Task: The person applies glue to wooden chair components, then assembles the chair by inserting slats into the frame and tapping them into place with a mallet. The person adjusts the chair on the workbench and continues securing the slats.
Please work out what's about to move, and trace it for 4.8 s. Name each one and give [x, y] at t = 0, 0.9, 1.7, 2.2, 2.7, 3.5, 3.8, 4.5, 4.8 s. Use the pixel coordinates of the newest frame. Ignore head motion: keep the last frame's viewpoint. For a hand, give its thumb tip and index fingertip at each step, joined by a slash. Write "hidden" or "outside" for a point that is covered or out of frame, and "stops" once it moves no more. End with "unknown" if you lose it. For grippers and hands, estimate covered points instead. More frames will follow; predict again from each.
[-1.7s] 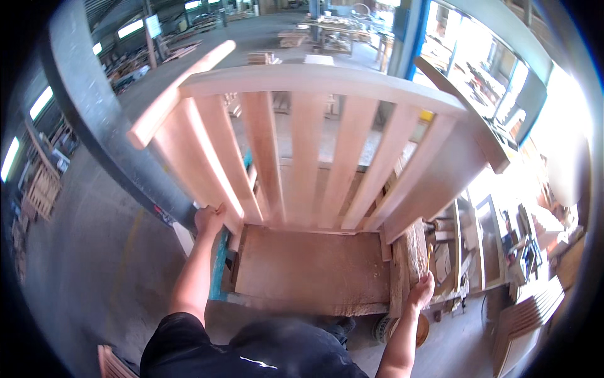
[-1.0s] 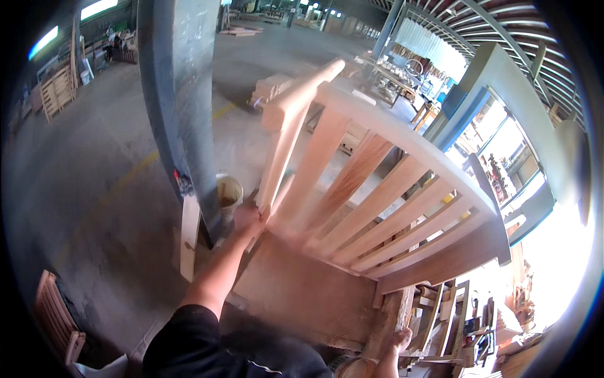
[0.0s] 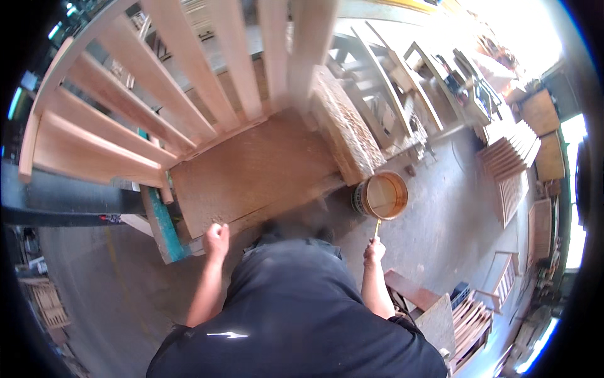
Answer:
yellowish glue stick: [377, 232] [385, 204] stops
thin red-handled glue brush: hidden hidden [458, 360] [458, 360] [455, 361] [450, 364] [475, 340] [400, 246] [403, 215]
left hand: [226, 225]/[221, 235] [296, 240]/[288, 245] [310, 206]/[308, 204] [303, 237]/[297, 236] [299, 298]/[294, 301] [309, 310]/[305, 315] [311, 312]/[306, 317] [263, 313]/[263, 316] [270, 300]/[271, 304]
right hand: [376, 235]/[369, 240] [364, 259]/[362, 260] [354, 332]/[352, 328] [427, 366]/[424, 366] [447, 354]/[445, 357] [458, 364]/[457, 365] [477, 344]/[478, 342] [396, 252]/[406, 244] [398, 224]/[405, 217]

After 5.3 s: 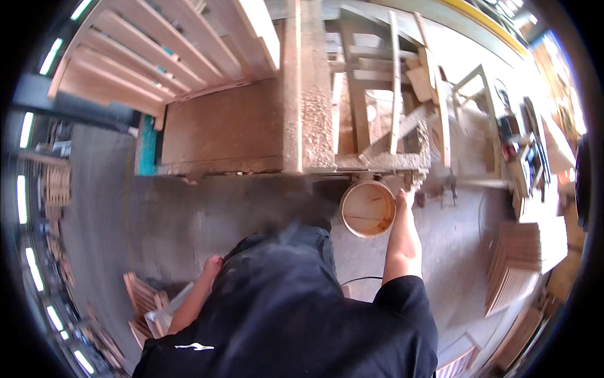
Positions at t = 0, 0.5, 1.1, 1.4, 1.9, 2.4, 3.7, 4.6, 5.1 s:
slatted wooden chair frame: [170, 47] [170, 47] [170, 47] [170, 47] [170, 47] [189, 40] [191, 27] [187, 37] [186, 32]
thin red-handled glue brush: [369, 219] [371, 201] stops
left hand: [222, 261]/[222, 262] [237, 277]/[240, 277] [231, 257]/[232, 256] [235, 251]/[237, 253] [130, 75]/[116, 65] [112, 15]/[99, 13] [122, 7]/[108, 1] [122, 6]/[109, 4] [116, 10]/[104, 6]
right hand: [399, 188]/[410, 187] [408, 201]/[411, 189] [380, 203]/[379, 203] [354, 223]/[351, 228] [322, 155]/[331, 142] [291, 145]/[313, 130] stops

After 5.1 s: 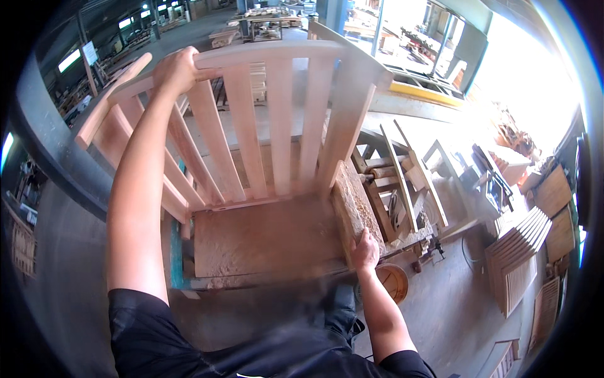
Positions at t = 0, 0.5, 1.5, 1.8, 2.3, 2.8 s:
right hand: [354, 241]/[368, 229] [374, 238]/[376, 235] [343, 318]/[342, 322] [329, 309]/[328, 313] [344, 317]/[344, 321] [400, 324]/[395, 317]

